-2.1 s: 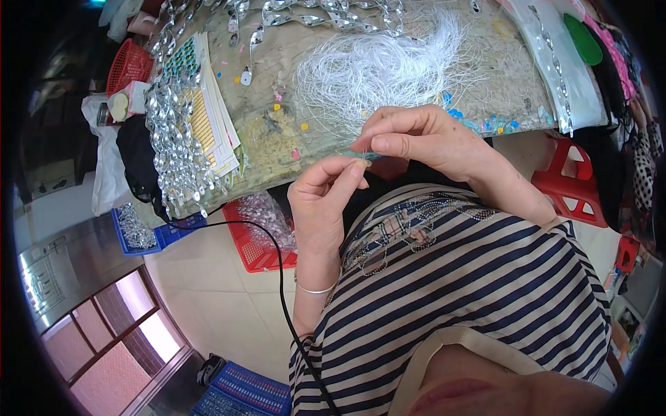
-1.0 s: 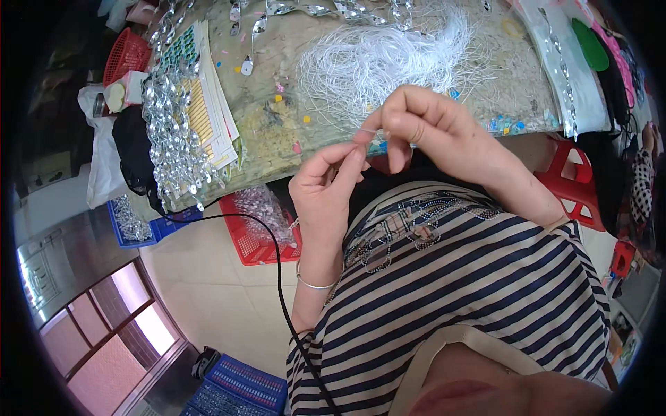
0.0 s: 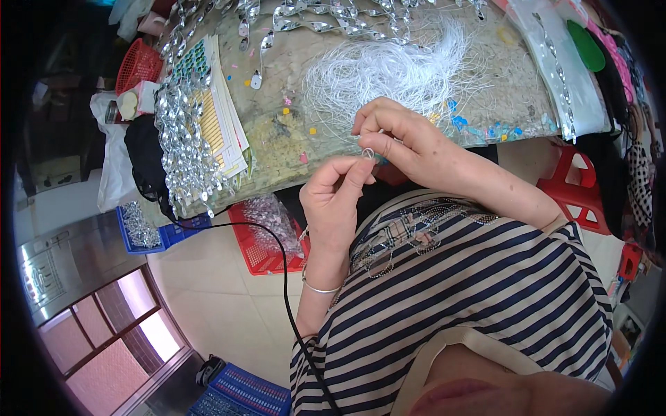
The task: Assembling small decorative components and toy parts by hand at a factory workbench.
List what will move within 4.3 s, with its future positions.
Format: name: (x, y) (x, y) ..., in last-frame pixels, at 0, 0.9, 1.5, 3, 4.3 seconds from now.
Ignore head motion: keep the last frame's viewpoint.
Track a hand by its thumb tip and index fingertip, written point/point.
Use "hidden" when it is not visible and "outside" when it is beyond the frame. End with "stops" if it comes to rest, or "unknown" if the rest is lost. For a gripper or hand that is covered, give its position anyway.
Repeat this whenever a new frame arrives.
thin white string: (367, 153) (358, 155) (359, 153) (362, 158) (399, 158)
left hand: (365, 164)/(367, 163) (357, 165)/(356, 159) (358, 164)/(356, 156) (362, 167)/(362, 159) (378, 199)/(383, 193)
right hand: (365, 143)/(369, 143) (373, 156)/(370, 150) (375, 157)/(371, 148) (371, 153)/(369, 155) (434, 55)/(431, 70)

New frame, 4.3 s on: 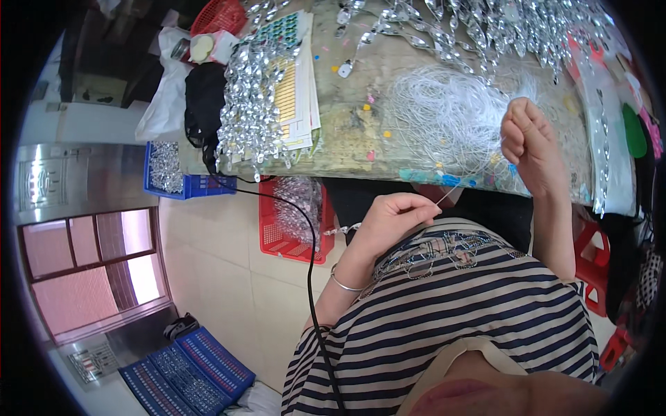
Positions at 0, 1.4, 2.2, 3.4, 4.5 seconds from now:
twisted silver strip: (343, 229) (279, 78) stops
twisted silver strip: (368, 35) (374, 26) (375, 151) (389, 146) (416, 142)
thin white string: hidden hidden hidden (449, 60) (417, 154)
left hand: (430, 213)/(435, 209) (351, 76)/(337, 55) (267, 98)/(259, 85) (378, 152)/(385, 152) (404, 159)/(403, 139)
right hand: (518, 104)/(512, 116) (453, 159)/(445, 159) (536, 100)/(512, 96) (456, 61)/(456, 68) (430, 165)/(431, 172)

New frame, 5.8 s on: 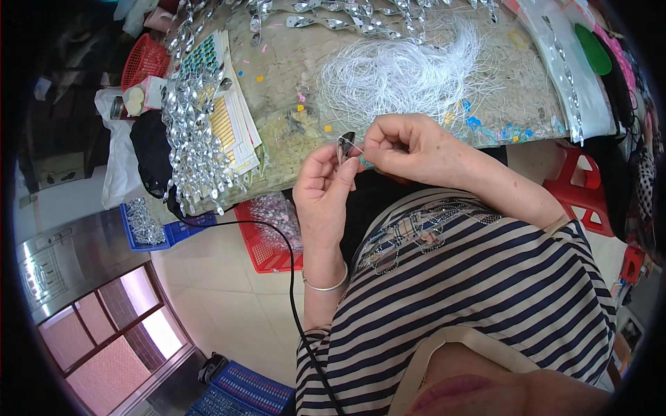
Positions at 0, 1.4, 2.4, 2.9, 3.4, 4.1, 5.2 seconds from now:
twisted silver strip: (346, 146) (316, 239) (357, 201) (312, 240) (315, 242) hidden hidden
thin white string: (356, 147) hidden (405, 157) (377, 152) (386, 151) (388, 181) (383, 187)
left hand: (351, 162)/(341, 144) (383, 170)/(384, 153) (349, 177)/(357, 173) (372, 160)/(378, 152) (380, 170)/(390, 166) (397, 191)/(406, 192) (391, 198)/(399, 198)
right hand: (372, 155)/(376, 161) (369, 154)/(363, 156) (460, 111)/(460, 114) (388, 146)/(386, 141) (389, 129)/(388, 131) (382, 169)/(376, 166) (377, 178)/(376, 174)

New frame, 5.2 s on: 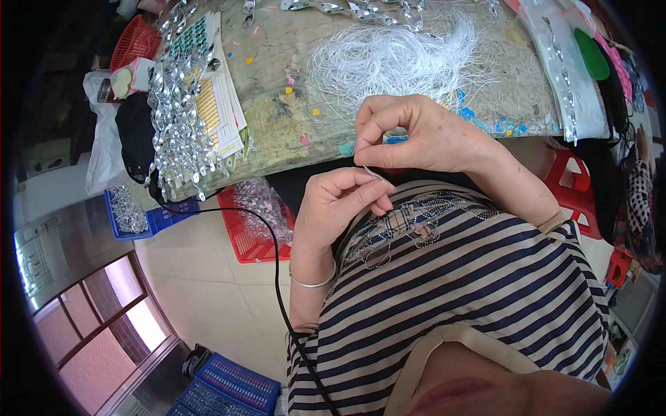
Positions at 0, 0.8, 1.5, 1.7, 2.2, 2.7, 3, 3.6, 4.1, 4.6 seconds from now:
thin white string: (373, 173) (370, 139) (381, 145) (383, 148) (385, 134) (370, 141) (364, 140) (373, 144) (369, 137) (368, 143)
left hand: (380, 185)/(389, 186) (361, 156)/(362, 150) (371, 155)/(379, 152) (372, 154)/(379, 152) (361, 157)/(360, 148) (364, 152)/(365, 144) (359, 149)/(363, 141) (370, 153)/(367, 153) (368, 150)/(368, 149) (366, 154)/(363, 149)
right hand: (367, 162)/(365, 159) (383, 118)/(370, 130) (391, 140)/(376, 139) (392, 149)/(377, 142) (408, 113)/(413, 111) (388, 148)/(388, 145) (379, 161)/(376, 152) (377, 133)/(382, 135) (378, 125)/(372, 124) (387, 144)/(384, 136)

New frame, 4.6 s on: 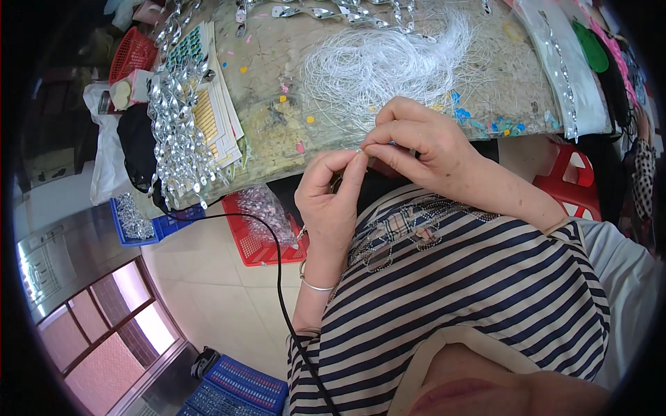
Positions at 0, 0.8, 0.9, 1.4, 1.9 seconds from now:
thin white string: (359, 151) (360, 150) (360, 149) (362, 152) (375, 149)
right hand: (377, 152)/(374, 144) (373, 151)/(372, 150) (375, 146)/(369, 148) (373, 149)/(370, 149) (378, 119)/(371, 126)

